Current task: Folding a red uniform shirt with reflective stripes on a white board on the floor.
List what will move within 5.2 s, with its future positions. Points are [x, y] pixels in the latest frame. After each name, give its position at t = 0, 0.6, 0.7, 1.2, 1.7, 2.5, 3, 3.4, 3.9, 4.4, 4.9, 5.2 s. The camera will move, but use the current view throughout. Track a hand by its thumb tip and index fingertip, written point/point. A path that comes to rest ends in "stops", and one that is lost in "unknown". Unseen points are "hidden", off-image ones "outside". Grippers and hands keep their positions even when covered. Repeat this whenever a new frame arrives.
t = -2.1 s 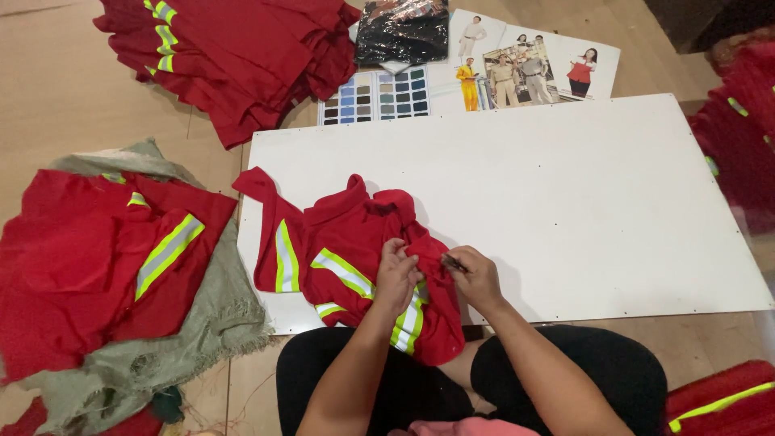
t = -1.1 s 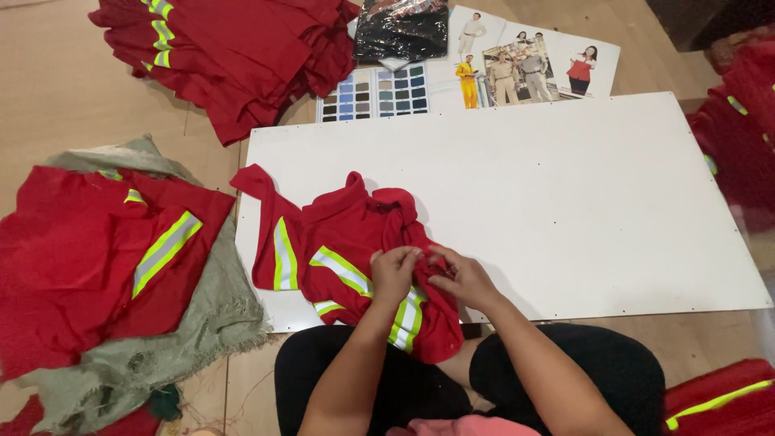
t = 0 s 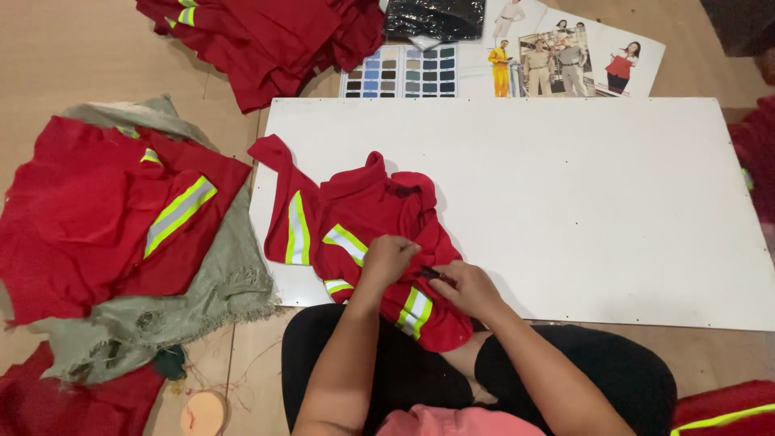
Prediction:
red uniform shirt with reflective stripes: [373, 233] [371, 232] [371, 232] [375, 240] [377, 239] [521, 233] [517, 228] [520, 224] stops
red thread snips with black blades: [432, 274] [428, 278] [427, 280] [478, 246] [525, 214] [560, 229] [533, 234] [510, 239] [476, 261] [478, 246] [477, 244] [486, 238]
left hand: [416, 250]/[415, 249] [415, 244]/[416, 243] [416, 245]/[416, 243] [293, 223]/[303, 212] [262, 244]/[259, 233] [328, 221]/[313, 222] [460, 258]/[446, 266] [446, 231]/[449, 231] [432, 217]/[431, 215] [457, 256]/[447, 202] [457, 251]/[443, 196] [463, 249]/[458, 209]
right hand: [434, 283]/[433, 271] [428, 285]/[428, 279] [429, 285]/[426, 281] [436, 275]/[446, 252] [509, 224]/[509, 223] [539, 227]/[547, 222] [462, 320]/[462, 314] [495, 241]/[496, 234] [465, 262]/[468, 260] [466, 242]/[468, 242] [466, 241]/[466, 241] [475, 238]/[475, 239]

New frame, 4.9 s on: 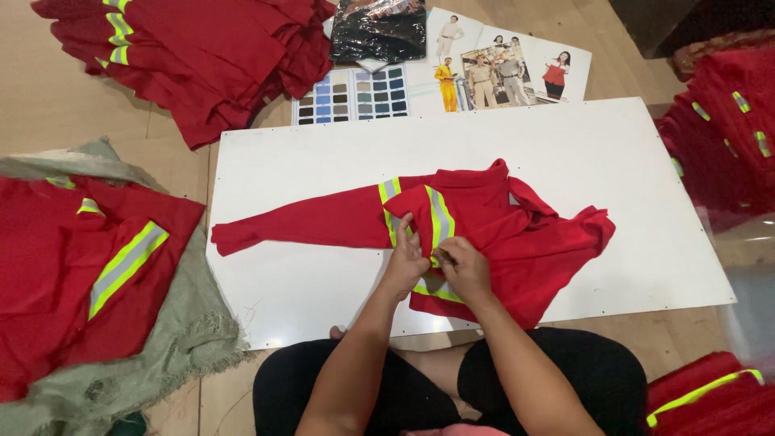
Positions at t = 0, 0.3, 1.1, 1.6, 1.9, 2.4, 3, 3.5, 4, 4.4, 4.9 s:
red thread snips with black blades: [447, 257] [455, 250] [447, 254] [451, 250] [455, 249] [427, 274] [437, 257] [439, 252] [441, 260] [436, 264] [433, 264]
left hand: [429, 266]/[409, 213] [435, 262]/[425, 224] [423, 265]/[434, 240] [430, 267]/[437, 248] [426, 264]/[429, 260] [407, 249]/[407, 250] [429, 257]/[428, 255] [417, 265]/[421, 260] [417, 258]/[420, 259] stops
right hand: [436, 255]/[436, 255] [445, 250]/[445, 251] [438, 256]/[437, 247] [441, 250]/[441, 255] [446, 248]/[445, 246] [429, 280]/[430, 273] [430, 262]/[428, 259] [428, 265]/[429, 251] [448, 267]/[447, 263] [443, 270]/[443, 268] [443, 269]/[439, 268]

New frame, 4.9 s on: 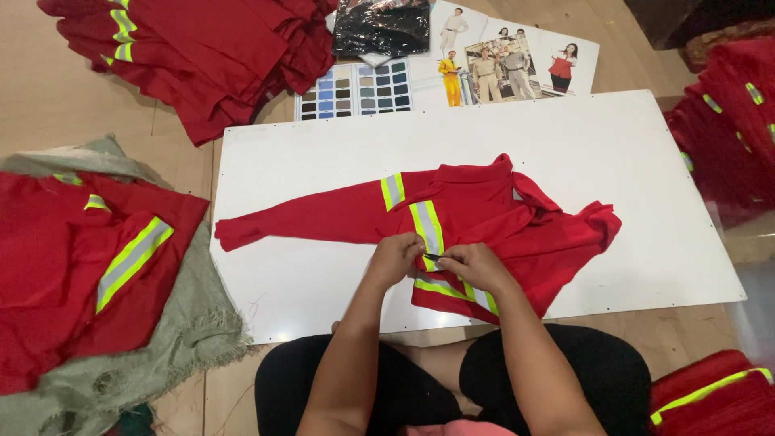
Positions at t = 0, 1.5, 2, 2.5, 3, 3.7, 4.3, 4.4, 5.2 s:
red thread snips with black blades: [436, 258] [453, 246] [452, 241] [448, 250] [445, 240] [446, 247] [469, 231] [466, 234] [495, 216]
left hand: [421, 249]/[424, 250] [432, 257]/[433, 224] [425, 254]/[427, 231] [431, 264]/[441, 238] [426, 257]/[428, 229] [428, 261]/[434, 234] [434, 276]/[439, 268] [439, 288]/[443, 281] [438, 285]/[441, 284]
right hand: [445, 263]/[442, 262] [443, 249]/[444, 250] [445, 251]/[449, 238] [440, 253]/[439, 248] [443, 250]/[445, 239] [445, 254]/[447, 245] [449, 233]/[459, 221] [448, 238]/[453, 238] [478, 222]/[486, 218]

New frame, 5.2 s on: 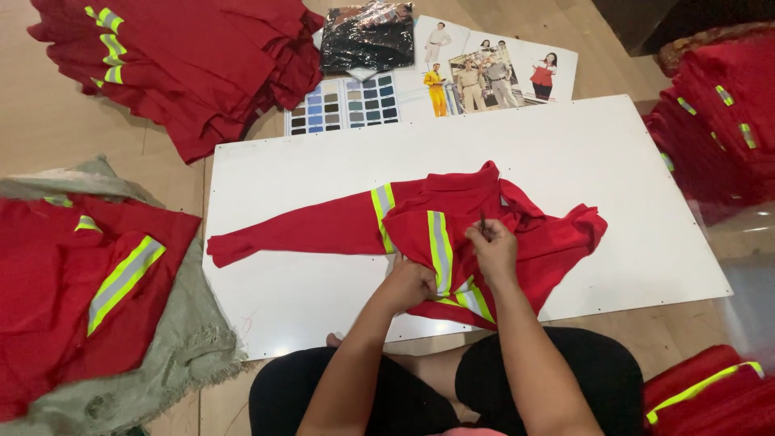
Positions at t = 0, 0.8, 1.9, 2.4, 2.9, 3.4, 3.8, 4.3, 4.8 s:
red uniform shirt with reflective stripes: [472, 230] [482, 222] [485, 254] [483, 247] [438, 250] [421, 247] [406, 247] [389, 243] [402, 139]
red thread snips with black blades: [483, 225] [467, 239] [605, 250] [631, 269] [606, 271] stops
left hand: [431, 295]/[435, 294] [445, 306]/[447, 307] [438, 292]/[433, 285] [421, 280]/[414, 279] [348, 242]/[333, 252] [291, 247]/[301, 251] [270, 269]/[270, 263] [341, 251]/[312, 262] [324, 145]/[316, 142]
right hand: [468, 231]/[476, 227] [450, 239]/[451, 238] [590, 250]/[607, 248] [599, 278]/[623, 275] [561, 235]/[563, 227] [589, 237]/[591, 224] [591, 231]/[592, 226] [455, 299]/[455, 280] [498, 139]/[511, 125]

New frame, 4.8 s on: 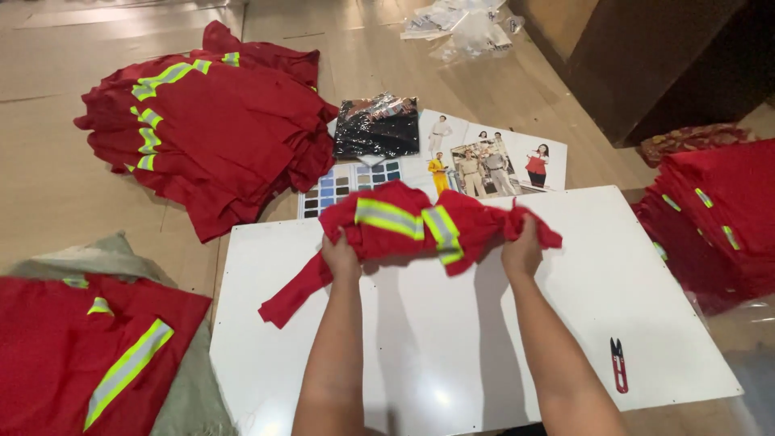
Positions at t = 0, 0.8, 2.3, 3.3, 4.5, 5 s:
red uniform shirt with reflective stripes: [418, 226] [424, 290] [430, 292] [423, 312] [420, 300] [419, 306]
left hand: [342, 229]/[334, 225] [308, 314]/[299, 306] [294, 323]/[288, 331] [274, 402]/[270, 417] [327, 291]/[301, 277] [326, 291]/[300, 277]
right hand: [510, 230]/[522, 217] [543, 335]/[549, 328] [569, 328]/[577, 337] [599, 400]/[597, 402] [536, 236]/[535, 238] [504, 220]/[503, 224]

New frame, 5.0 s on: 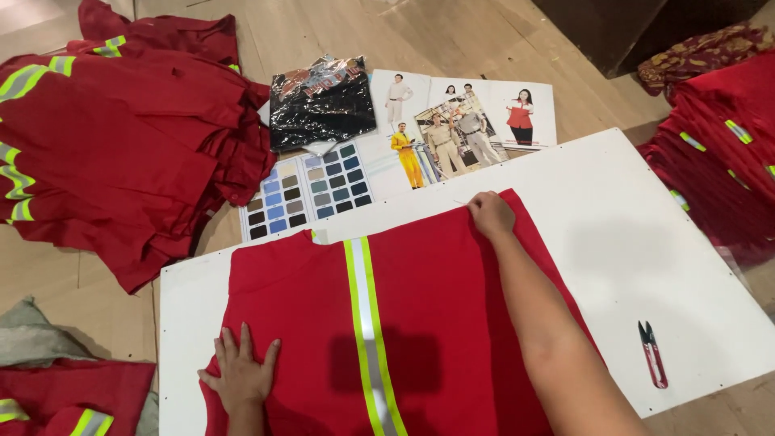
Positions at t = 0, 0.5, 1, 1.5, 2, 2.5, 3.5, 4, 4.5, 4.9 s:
left hand: [277, 341]/[244, 329] [275, 344]/[241, 330] [163, 351]/[185, 349] [193, 384]/[206, 400] [189, 384]/[186, 396] [241, 307]/[238, 307] [188, 249]/[179, 236] [237, 351]/[218, 347] [239, 296]/[226, 331] [212, 267]/[212, 261]
right hand: [473, 205]/[472, 210] [581, 213]/[621, 201] [469, 227]/[487, 196] [465, 217]/[484, 191] [466, 220]/[486, 194] stops

